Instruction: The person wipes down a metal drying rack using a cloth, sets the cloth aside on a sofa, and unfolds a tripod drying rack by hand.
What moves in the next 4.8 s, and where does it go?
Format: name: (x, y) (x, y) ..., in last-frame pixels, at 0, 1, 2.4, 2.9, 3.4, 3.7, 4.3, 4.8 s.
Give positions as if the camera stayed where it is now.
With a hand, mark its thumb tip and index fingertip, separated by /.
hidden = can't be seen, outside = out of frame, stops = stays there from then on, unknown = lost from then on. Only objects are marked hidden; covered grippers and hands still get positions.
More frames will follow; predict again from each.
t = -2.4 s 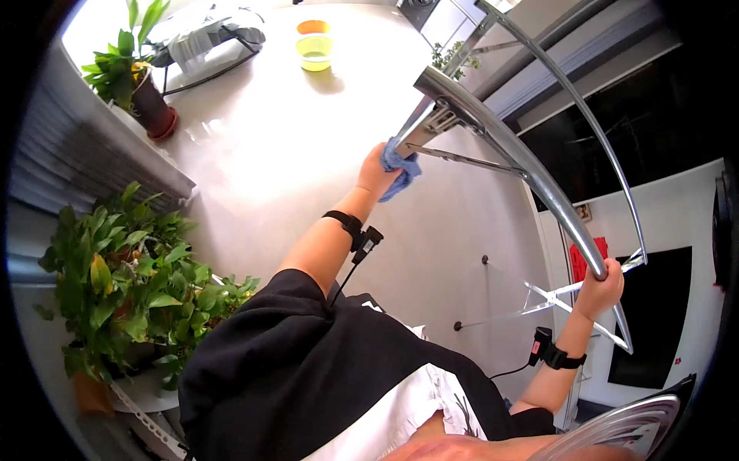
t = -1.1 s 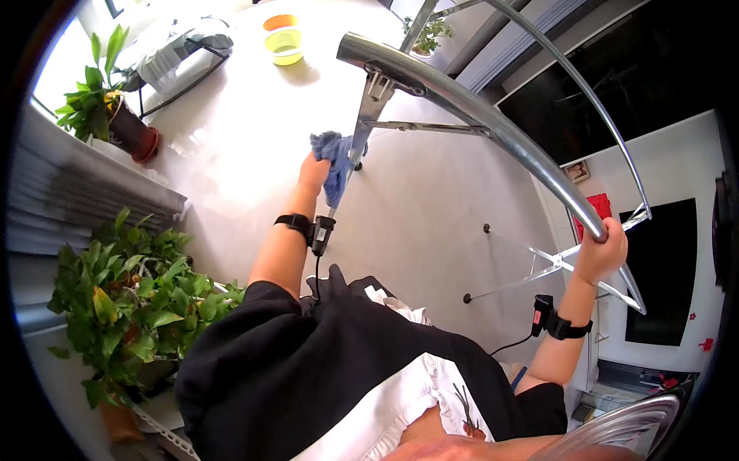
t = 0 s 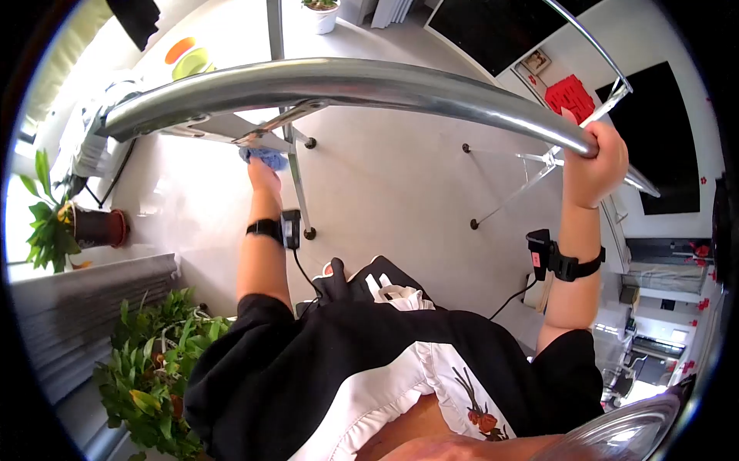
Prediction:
blue cleaning cloth: (266, 158) (225, 145) (383, 287) (415, 260) (279, 137) (242, 156) (254, 139) (271, 146)
left hand: (253, 149)/(260, 144) (251, 124)/(234, 50) (362, 291)/(368, 266) (404, 263)/(392, 230) (297, 294)/(291, 287) (310, 291)/(308, 285) (314, 266)/(314, 262) (322, 238)/(324, 236)
right hand: (562, 113)/(587, 132) (557, 163)/(595, 140) (645, 280)/(654, 276) (412, 279)/(388, 241) (280, 139)/(269, 97) (235, 152)/(224, 116) (244, 137)/(240, 117) (262, 150)/(261, 127)

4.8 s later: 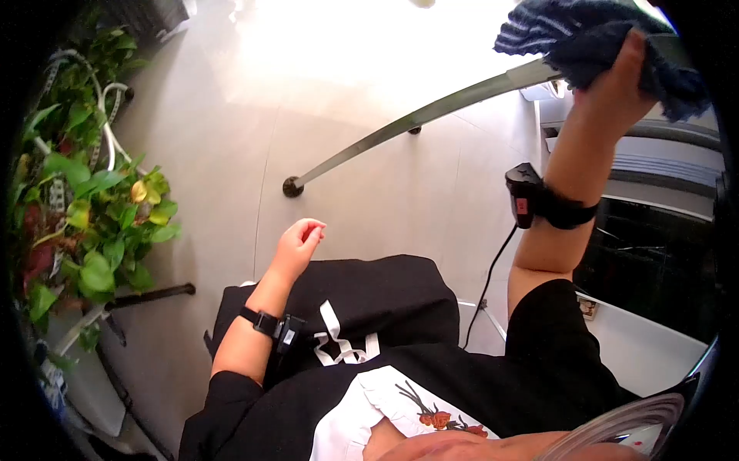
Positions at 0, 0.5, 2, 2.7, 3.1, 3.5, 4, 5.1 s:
blue cleaning cloth: (595, 48) (556, 50) (595, 46) (575, 106) (505, 84) (471, 91) (446, 103) (369, 203)
left hand: (318, 228)/(322, 227) (327, 184)/(331, 182) (341, 169)/(339, 157) (341, 182)/(340, 171) (346, 195)/(347, 185) (351, 198)/(353, 189) (343, 194)/(343, 181) (362, 187)/(358, 162)
right hand: (628, 32)/(646, 37) (608, 31)/(621, 30) (634, 37)/(655, 47) (597, 120)/(601, 103) (491, 78)/(521, 70) (468, 91)/(482, 80) (475, 106)/(460, 93) (400, 185)/(397, 166)

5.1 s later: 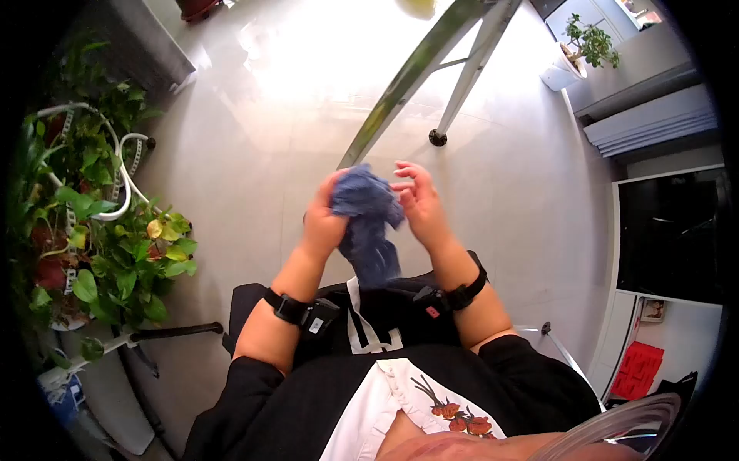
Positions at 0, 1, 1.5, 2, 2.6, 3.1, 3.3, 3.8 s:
blue cleaning cloth: (367, 217) (431, 84) (380, 137) (392, 118) (337, 199) (326, 210) (326, 201) (379, 135)
left hand: (355, 198)/(345, 169) (430, 73)/(406, 48) (380, 134)/(363, 115) (398, 122)/(379, 94) (340, 202)/(344, 181) (326, 216)/(318, 209) (333, 204)/(324, 188) (367, 76)/(398, 97)
right hand: (401, 189)/(399, 168) (412, 178)/(401, 170) (407, 183)/(397, 176) (404, 185)/(394, 177) (392, 199)/(387, 191) (381, 205)/(377, 197) (379, 205)/(375, 197) (400, 196)/(391, 190)

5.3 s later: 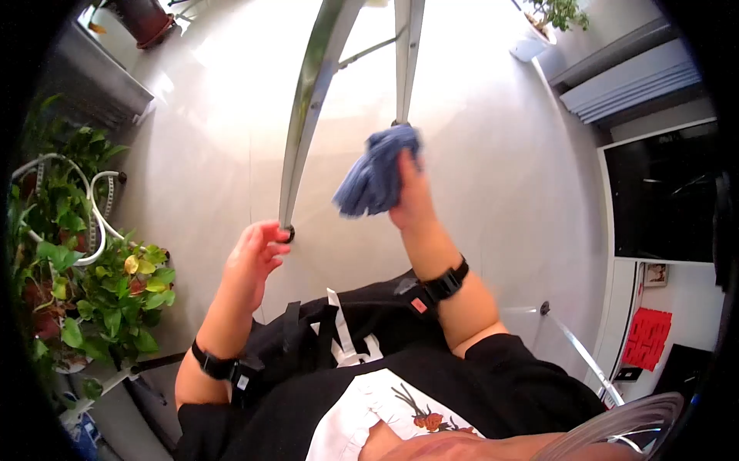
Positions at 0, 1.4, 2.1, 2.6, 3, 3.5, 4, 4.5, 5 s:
blue cleaning cloth: (376, 171) (412, 48) (419, 143) (404, 126) (420, 83) (416, 87) (407, 114) (431, 29) (403, 69)
right hand: (406, 151)/(395, 139) (420, 56)/(405, 41) (421, 133)/(430, 123) (415, 107)/(407, 106) (437, 52)/(416, 49) (422, 54)/(412, 59) (419, 85)/(411, 86) (417, 33)/(443, 15) (398, 69)/(427, 47)

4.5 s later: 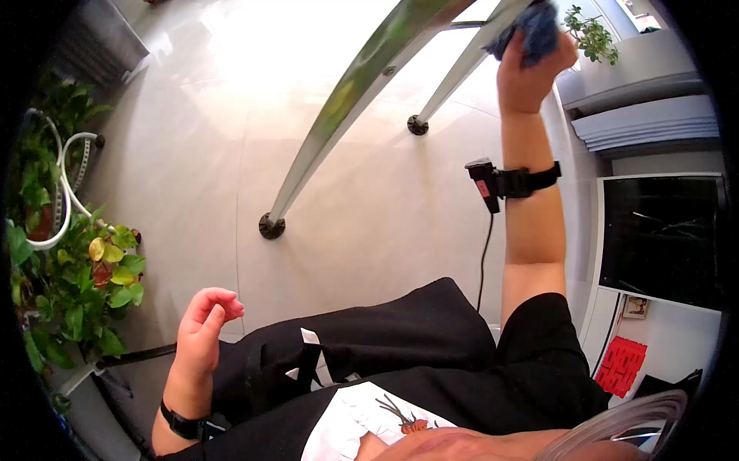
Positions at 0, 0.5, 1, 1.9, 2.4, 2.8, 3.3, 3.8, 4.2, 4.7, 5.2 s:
blue cleaning cloth: (529, 31) (486, 66) (441, 46) (500, 53) (437, 155) (416, 251) (371, 460) hidden hidden hidden hidden
right hand: (510, 30)/(548, 23) (480, 64)/(521, 50) (429, 62)/(446, 24) (483, 54)/(470, 32) (444, 151)/(437, 138) (429, 244)/(409, 226) (391, 459)/(358, 394) unknown

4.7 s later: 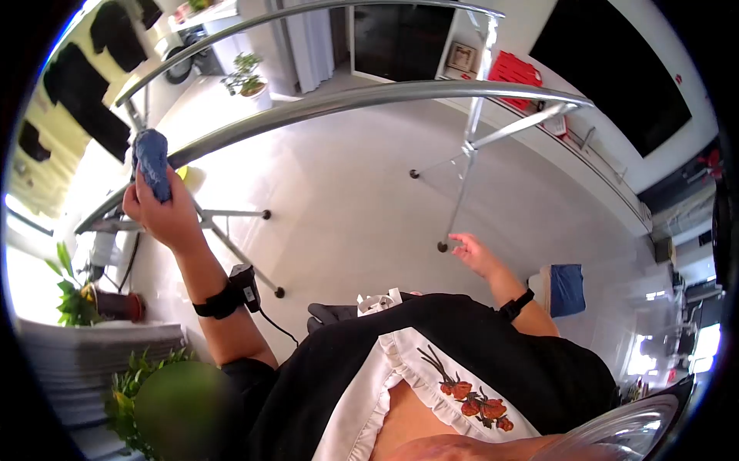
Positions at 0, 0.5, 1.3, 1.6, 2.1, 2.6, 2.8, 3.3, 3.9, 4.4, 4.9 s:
blue cleaning cloth: (150, 161) (493, 134) (525, 126) (498, 130) (475, 138) (466, 164) (468, 166) (497, 142) (490, 164) (461, 185) (457, 177)
left hand: (167, 168)/(141, 167) (479, 151)/(497, 124) (528, 132)/(529, 130) (503, 134)/(503, 137) (482, 139)/(472, 133) (468, 159)/(451, 154) (470, 160)/(455, 169) (498, 143)/(487, 136) (492, 163)/(485, 167) (464, 185)/(456, 189) (462, 186)/(460, 184)
right hand: (455, 250)/(451, 238) (517, 248)/(511, 242) (493, 363)/(489, 364) (532, 334)/(528, 334) (588, 220)/(585, 215) (582, 205)/(580, 209) (582, 180)/(580, 184) (539, 111)/(536, 114) (495, 91)/(490, 94) (467, 142)/(456, 142) (448, 168)/(438, 159)

